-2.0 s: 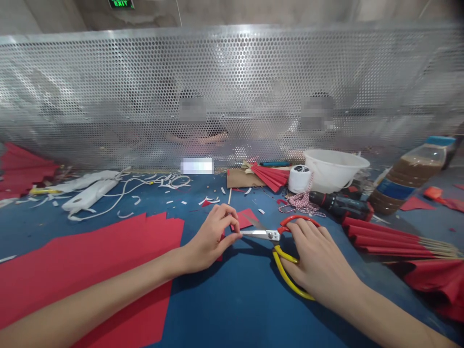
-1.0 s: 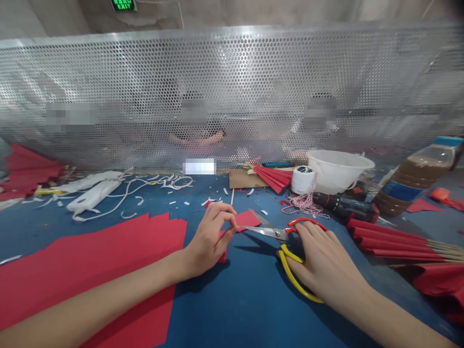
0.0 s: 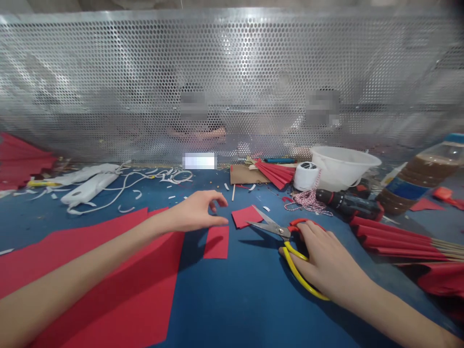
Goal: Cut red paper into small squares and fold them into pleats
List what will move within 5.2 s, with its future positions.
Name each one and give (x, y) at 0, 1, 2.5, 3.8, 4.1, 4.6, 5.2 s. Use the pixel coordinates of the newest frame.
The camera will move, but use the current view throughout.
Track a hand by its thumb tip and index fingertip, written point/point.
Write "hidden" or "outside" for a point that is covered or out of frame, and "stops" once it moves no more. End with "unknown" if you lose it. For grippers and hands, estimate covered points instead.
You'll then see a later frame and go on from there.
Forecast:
scissors with red and yellow handles: (290, 239) (311, 212) (313, 216) stops
stack of small red paper squares: (246, 217) (246, 217) (240, 218) (235, 216) (217, 199) (226, 211) (228, 215)
small red paper rectangle: (216, 242) (237, 223) (239, 220) hidden hidden hidden hidden
left hand: (226, 220)/(227, 207) (237, 220)/(238, 210) (244, 228)/(245, 211) (231, 215)/(231, 213) (212, 200)/(212, 201) (230, 214)/(229, 204) (225, 222)/(231, 204)
right hand: (287, 246)/(294, 240) (305, 219)/(320, 222) (248, 216)/(249, 209) (244, 209)/(255, 218) (268, 234)/(272, 237) (236, 213)/(236, 193) (249, 189)/(235, 194)

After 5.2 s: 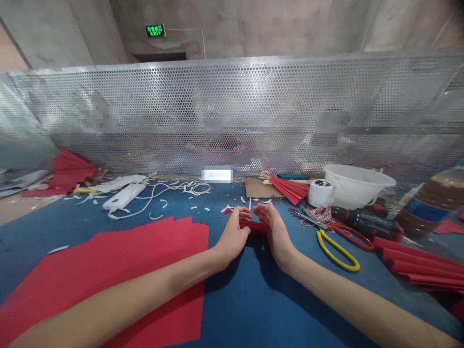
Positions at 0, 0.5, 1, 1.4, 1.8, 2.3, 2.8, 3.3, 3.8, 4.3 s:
stack of small red paper squares: (253, 225) (252, 226) (252, 217) (248, 220) (248, 217) (252, 217) (254, 218) (261, 227) (266, 232) (269, 214)
left hand: (245, 232)/(251, 215) (251, 231)/(251, 219) (251, 229)/(254, 215) (248, 223)/(249, 215) (255, 225)/(251, 208) (259, 224)/(256, 206) (262, 225)/(258, 209) (269, 237)/(268, 219) (272, 241)/(270, 226) (270, 221)/(271, 209)
right hand: (269, 202)/(253, 206) (254, 209)/(252, 213) (260, 204)/(252, 209) (251, 214)/(250, 210) (256, 217)/(250, 212) (258, 214)/(254, 209) (261, 211)/(259, 210) (272, 220)/(270, 224) (298, 221)/(298, 227) (294, 229)/(290, 228)

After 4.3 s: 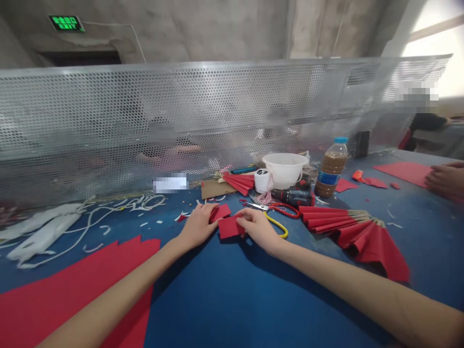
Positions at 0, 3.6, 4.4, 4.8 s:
small red paper rectangle: (231, 227) (230, 247) (229, 251) (229, 251)
left hand: (221, 219)/(222, 207) (224, 241)/(228, 245) (227, 242)/(228, 248) (228, 242)/(229, 246)
right hand: (238, 221)/(235, 221) (319, 174)/(321, 174) (235, 241)/(234, 233) (234, 246)/(234, 240)

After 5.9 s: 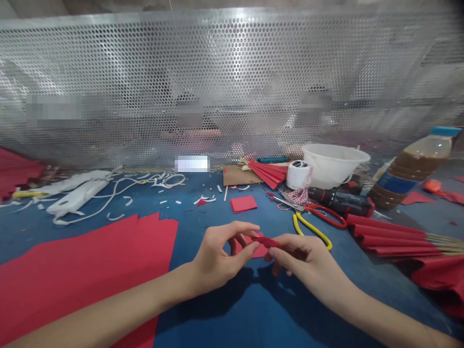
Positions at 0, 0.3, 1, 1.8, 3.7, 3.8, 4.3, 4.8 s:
left hand: (256, 245)/(260, 230) (256, 247)/(264, 242) (256, 244)/(259, 234) (261, 243)/(260, 244) (262, 252)/(268, 235) (260, 251)/(268, 231) (243, 224)/(247, 215) (262, 237)/(260, 224)
right hand: (267, 250)/(262, 253) (267, 250)/(258, 244) (271, 248)/(260, 236) (272, 248)/(265, 234) unknown

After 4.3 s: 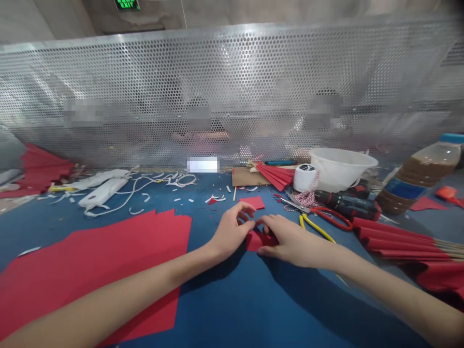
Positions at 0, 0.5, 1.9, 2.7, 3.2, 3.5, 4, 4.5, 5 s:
small red paper rectangle: (260, 241) (272, 248) (262, 241) (265, 240) (265, 241) (265, 240) (264, 239) (264, 239) (261, 234)
left hand: (252, 222)/(255, 214) (269, 234)/(268, 222) (262, 224)/(259, 219) (262, 230)/(262, 232) (261, 224)/(261, 230) (259, 222)/(261, 230) (259, 222)/(260, 228) (258, 221)/(260, 229) (256, 217)/(257, 224)
right hand: (259, 250)/(264, 240) (264, 242)/(261, 223) (260, 241)/(261, 249) (262, 235)/(263, 246) (262, 237)/(266, 250) (263, 237)/(268, 249) (261, 237)/(267, 248) (260, 236)/(266, 248) (259, 239)/(269, 253)

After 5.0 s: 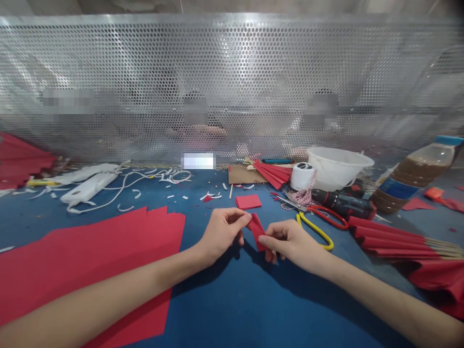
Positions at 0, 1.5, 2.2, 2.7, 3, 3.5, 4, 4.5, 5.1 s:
small red paper rectangle: (258, 233) (263, 241) (260, 239) (260, 237) (260, 233) (263, 243) stops
left hand: (254, 215)/(254, 222) (259, 223)/(259, 231) (256, 222)/(257, 228) (253, 219)/(255, 226) (260, 230)/(258, 241) (261, 241)/(257, 252) (263, 248)/(257, 259) (263, 244)/(256, 258) (262, 243)/(259, 256)
right hand: (256, 239)/(266, 252) (260, 238)/(268, 260) (259, 243)/(264, 260) (257, 244)/(266, 257) (259, 239)/(266, 254) (261, 239)/(270, 260) (263, 235)/(269, 250) (266, 229)/(271, 247) (262, 231)/(273, 247)

